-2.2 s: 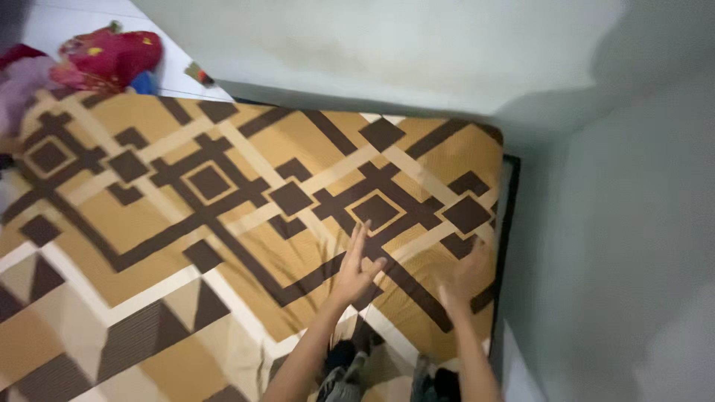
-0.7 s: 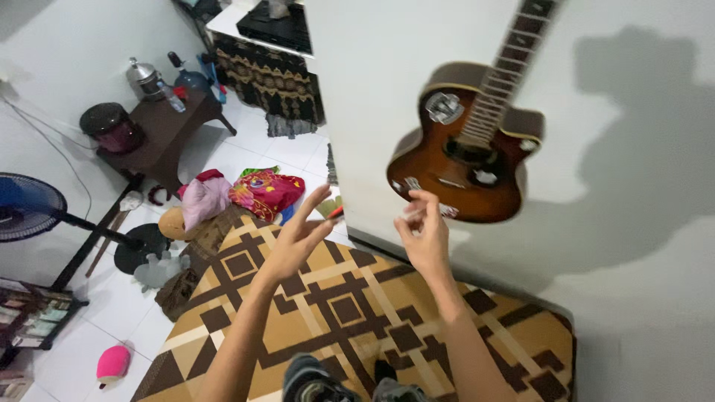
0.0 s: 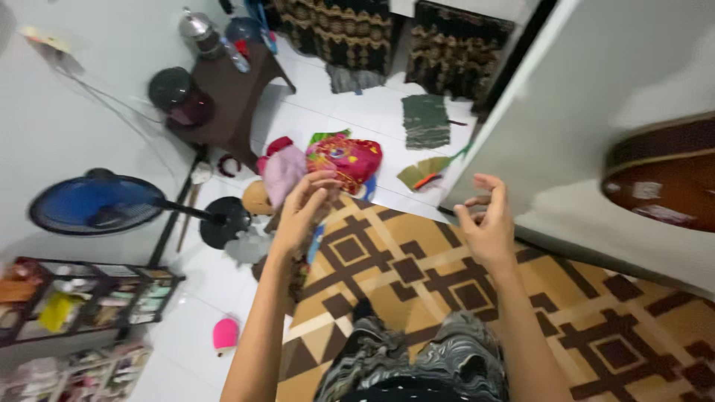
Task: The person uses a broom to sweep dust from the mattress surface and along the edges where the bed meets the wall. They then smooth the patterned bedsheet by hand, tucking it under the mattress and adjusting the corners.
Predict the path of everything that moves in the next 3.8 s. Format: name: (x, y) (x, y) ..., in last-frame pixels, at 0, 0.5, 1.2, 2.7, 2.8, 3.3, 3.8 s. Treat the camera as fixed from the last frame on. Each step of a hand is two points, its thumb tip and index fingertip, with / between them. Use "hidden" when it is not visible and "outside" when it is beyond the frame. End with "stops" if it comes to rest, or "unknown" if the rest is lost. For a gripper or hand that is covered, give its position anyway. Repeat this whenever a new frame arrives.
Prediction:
brown and tan geometric bedsheet: (458, 301) (458, 301) (458, 301) (458, 301) (458, 301) (458, 301) (397, 289)
left hand: (323, 192)/(329, 175) (294, 144)/(303, 138) (295, 79)/(303, 76) (311, 110)/(318, 115) (313, 120)/(319, 124) (331, 187)/(335, 187) (348, 196)/(350, 194)
right hand: (461, 206)/(480, 178) (411, 161)/(430, 143) (354, 77)/(365, 63) (318, 131)/(328, 128) (319, 145)/(330, 143) (344, 227)/(351, 231) (343, 213)/(347, 225)

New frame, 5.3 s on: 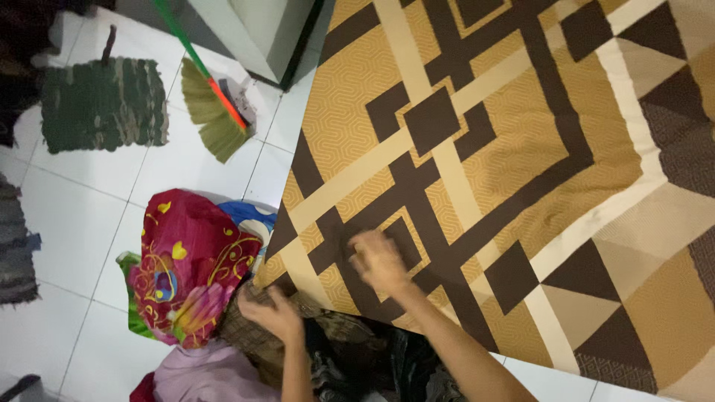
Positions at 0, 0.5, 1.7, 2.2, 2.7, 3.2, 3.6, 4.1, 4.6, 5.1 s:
brown and tan geometric bedsheet: (514, 179) (699, 18) stops
left hand: (275, 286)/(246, 290) (318, 311)/(302, 287) (446, 310)/(414, 285) outside/(614, 391) outside outside outside outside outside outside
right hand: (358, 253)/(359, 239) (400, 319)/(399, 291) (545, 282)/(539, 276) outside unknown

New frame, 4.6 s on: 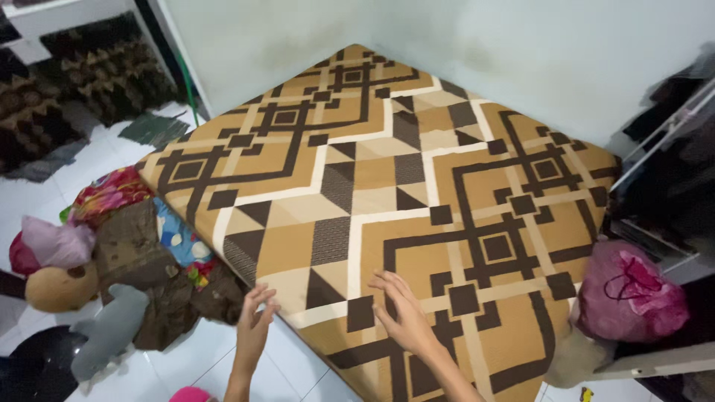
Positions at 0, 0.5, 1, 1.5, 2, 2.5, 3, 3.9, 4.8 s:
brown and tan geometric bedsheet: (380, 184) (380, 184) (380, 184) (380, 184) (380, 184) (380, 184) (380, 184) (405, 179) (410, 172)
left hand: (272, 305)/(269, 289) (419, 303)/(413, 287) (486, 310)/(479, 292) (489, 293)/(486, 284) (519, 264)/(514, 260) (514, 229)/(509, 227) (496, 183)/(492, 182) (446, 200)/(432, 195) (443, 191)/(429, 188)
right hand: (377, 307)/(373, 284) (550, 322)/(545, 303) (608, 338)/(599, 321) (632, 323)/(630, 303) (619, 253)/(613, 242) (633, 220)/(629, 208) (580, 168)/(577, 156) (455, 131)/(453, 123) (509, 129)/(512, 130)

